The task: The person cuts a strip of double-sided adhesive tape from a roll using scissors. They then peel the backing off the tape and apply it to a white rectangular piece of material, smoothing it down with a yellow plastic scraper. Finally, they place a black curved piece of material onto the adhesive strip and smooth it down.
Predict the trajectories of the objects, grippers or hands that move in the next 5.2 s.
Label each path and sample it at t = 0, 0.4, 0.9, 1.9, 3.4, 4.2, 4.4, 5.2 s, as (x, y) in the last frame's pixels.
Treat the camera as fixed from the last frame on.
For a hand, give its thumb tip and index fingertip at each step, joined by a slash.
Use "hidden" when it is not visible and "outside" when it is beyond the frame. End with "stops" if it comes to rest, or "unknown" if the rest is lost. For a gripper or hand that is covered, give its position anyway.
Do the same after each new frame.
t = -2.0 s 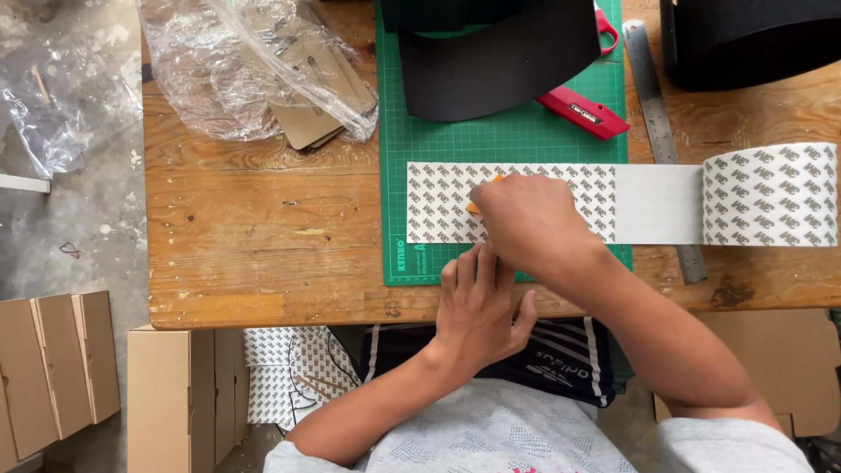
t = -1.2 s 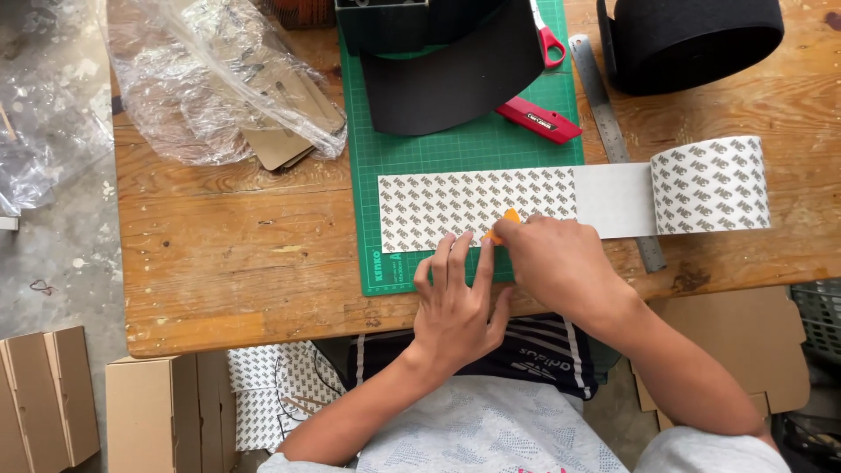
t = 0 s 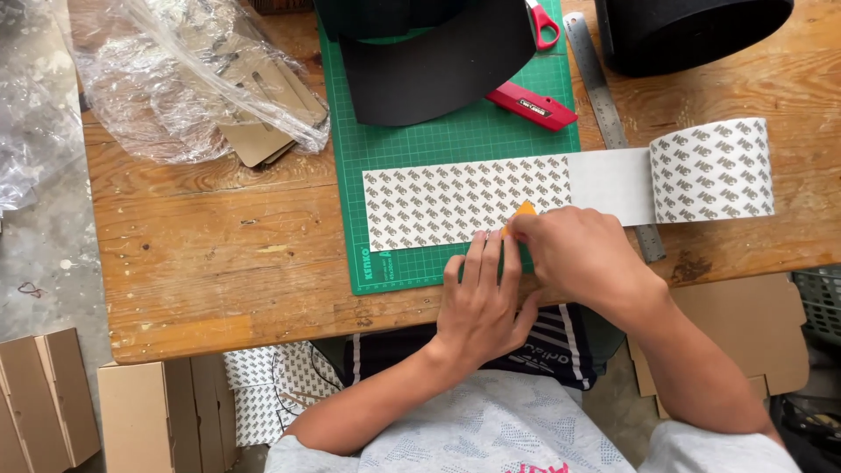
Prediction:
orange plastic scraper: (523, 215) (501, 220) (462, 172) (500, 196) (511, 167) (459, 152) (400, 151) (460, 166)
left hand: (538, 292)/(512, 237) (538, 289)/(507, 236) (541, 289)/(510, 237) (545, 288)/(526, 249) (567, 289)/(540, 236) (577, 284)/(549, 232) (575, 284)/(556, 237) (441, 241)/(404, 208)
right hand: (531, 240)/(519, 239) (518, 228)/(514, 228) (483, 187)/(481, 175) (517, 206)/(517, 200) (527, 172)/(524, 167) (478, 174)/(473, 175) (422, 179)/(419, 185) (467, 191)/(475, 189)

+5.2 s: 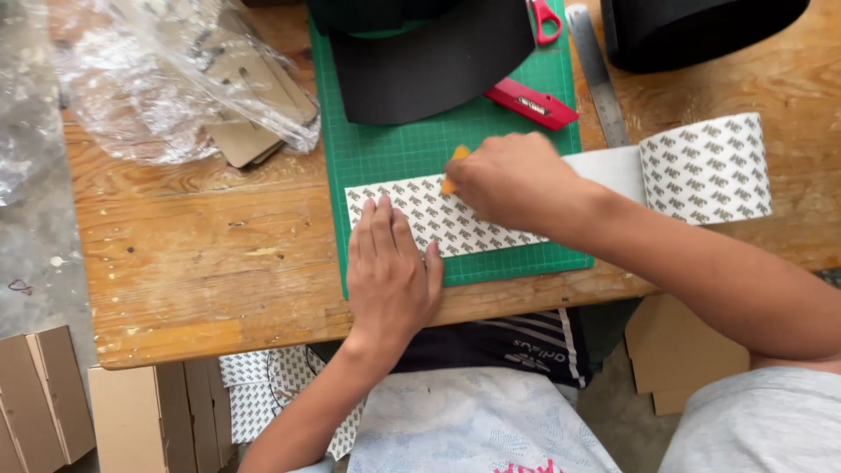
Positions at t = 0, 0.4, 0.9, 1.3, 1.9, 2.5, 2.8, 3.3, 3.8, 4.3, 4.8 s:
orange plastic scraper: (456, 166) (566, 149) (475, 239) (463, 234) (461, 239) (460, 245) (454, 247) (423, 241) (388, 235) (519, 236) (587, 223)
left hand: (436, 245)/(398, 211) (433, 250)/(397, 217) (487, 319)/(465, 270) (500, 328)/(466, 277) (514, 342)/(475, 283) (558, 342)/(542, 283) (570, 324)/(541, 273) (569, 322)/(537, 299) (483, 317)/(467, 295) (451, 305)/(402, 255) (453, 293)/(410, 252)
right hand: (463, 192)/(471, 189) (572, 178)/(579, 176) (489, 271)/(476, 257) (478, 269)/(470, 263) (448, 225)/(441, 225) (474, 258)/(465, 257) (479, 264)/(476, 267) (391, 267)/(395, 273) (407, 251)/(402, 252) (530, 257)/(524, 257) (587, 243)/(578, 230)

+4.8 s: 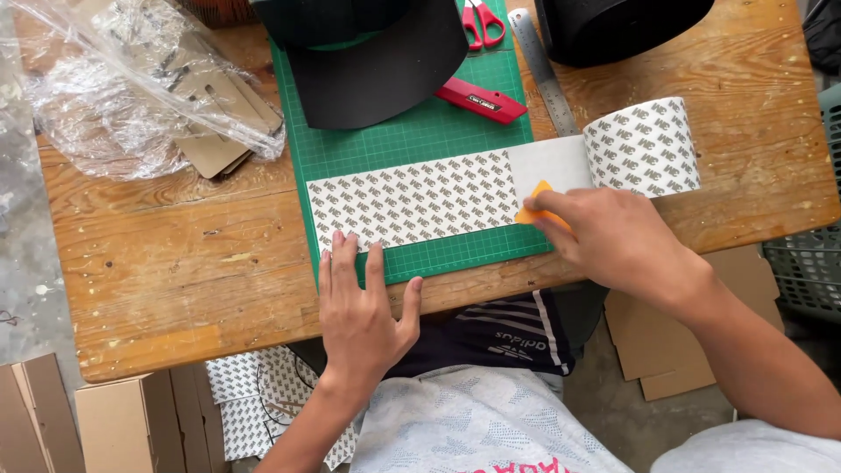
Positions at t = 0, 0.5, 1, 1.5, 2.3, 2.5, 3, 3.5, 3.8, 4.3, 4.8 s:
orange plastic scraper: (539, 205) (527, 184) (512, 170) (449, 180) (338, 157) (305, 160) (238, 209) (277, 212) stops
white double-sided tape roll: (641, 147) (641, 147) (641, 147) (641, 147) (641, 147) (641, 147) (641, 147) (636, 144) (626, 144) (585, 158) (666, 153)
left hand: (420, 280)/(377, 245) (457, 276)/(427, 234) (458, 281)/(427, 236) (442, 284)/(417, 239) (432, 289)/(397, 251) (428, 283)/(389, 235) (467, 263)/(445, 215) (487, 228)/(488, 195) (495, 219)/(496, 195) (502, 215)/(500, 203) (501, 212)/(498, 195)
right hand: (541, 223)/(533, 214) (543, 202)/(535, 200) (514, 181)/(506, 176) (474, 208)/(454, 193) (338, 198)/(329, 192) (328, 177)/(309, 149) (255, 229)/(235, 184) (606, 166)/(714, 104) (582, 180)/(682, 108) (528, 204)/(591, 135) (724, 159)/(741, 99)

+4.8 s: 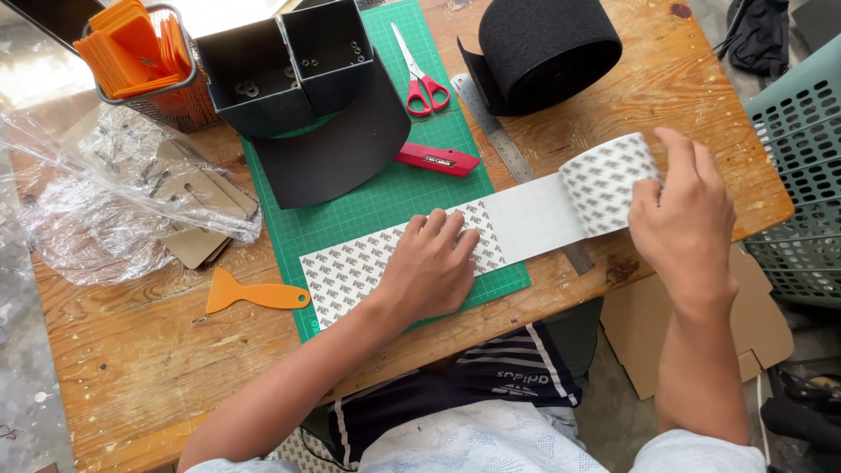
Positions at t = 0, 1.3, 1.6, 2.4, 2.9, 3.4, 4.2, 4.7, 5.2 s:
steel ruler: (518, 167) (549, 258) (561, 284) (627, 386) (516, 285) (496, 283) stops
left hand: (471, 259)/(465, 243) (475, 261)/(465, 242) (475, 262)/(466, 240) (471, 262)/(477, 227) (470, 261)/(465, 233) (472, 259)/(479, 227) stops
right hand: (658, 184)/(659, 130) (535, 328)/(566, 279) (550, 348)/(568, 321) (677, 468)/(638, 401) (533, 351)/(528, 306) (503, 343)/(500, 294) stops

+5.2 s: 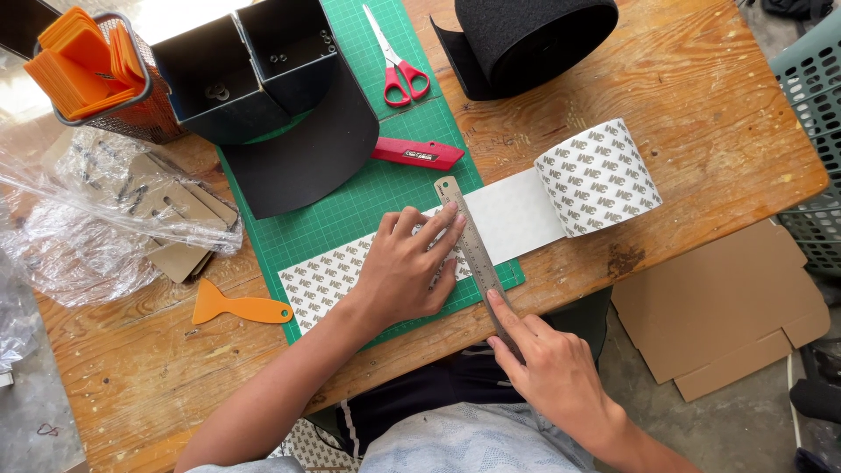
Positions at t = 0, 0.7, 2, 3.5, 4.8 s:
steel ruler: (485, 277) (486, 278) (486, 279) (504, 323) (460, 230)
red utility knife: (418, 154) (418, 154) (418, 154) (393, 147) (469, 221)
left hand: (457, 261)/(463, 220) (457, 261)/(463, 220) (456, 261)/(463, 221) (452, 264)/(461, 241) (447, 267)/(465, 230)
right hand: (493, 341)/(491, 291) (490, 342)/(491, 291) (492, 342)/(492, 290) (414, 161)/(400, 136) (473, 265)/(477, 217)

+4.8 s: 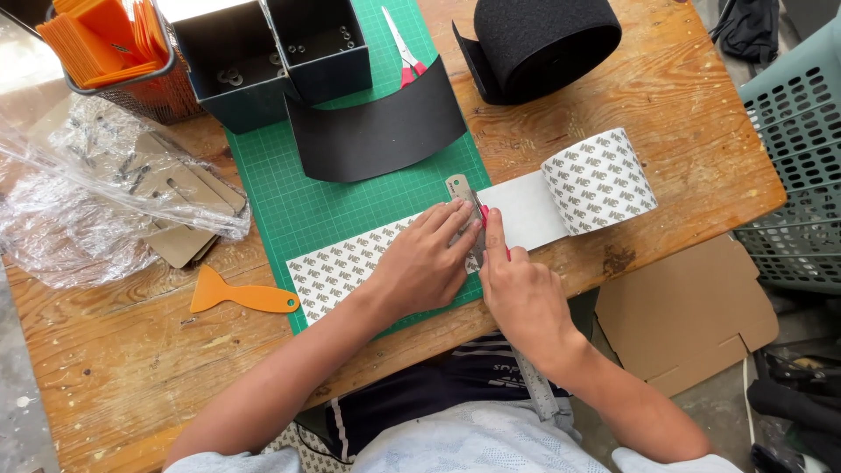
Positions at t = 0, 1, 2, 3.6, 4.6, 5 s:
white double-sided tape roll: (599, 181) (599, 181) (599, 181) outside outside outside
steel ruler: (473, 226) (507, 319) (504, 307) (495, 292) (505, 285) (566, 237)
red utility knife: (484, 217) (426, 203) (469, 99) (478, 117) stops
left hand: (460, 261)/(478, 226) (460, 262)/(467, 238) (458, 258)/(475, 227) (462, 255)/(475, 221) (463, 254)/(483, 214) (461, 251)/(477, 209)
right hand: (488, 258)/(492, 213) (454, 220)/(428, 186) (473, 146)/(484, 125) outside (519, 344)/(522, 296) (584, 289)/(580, 250)

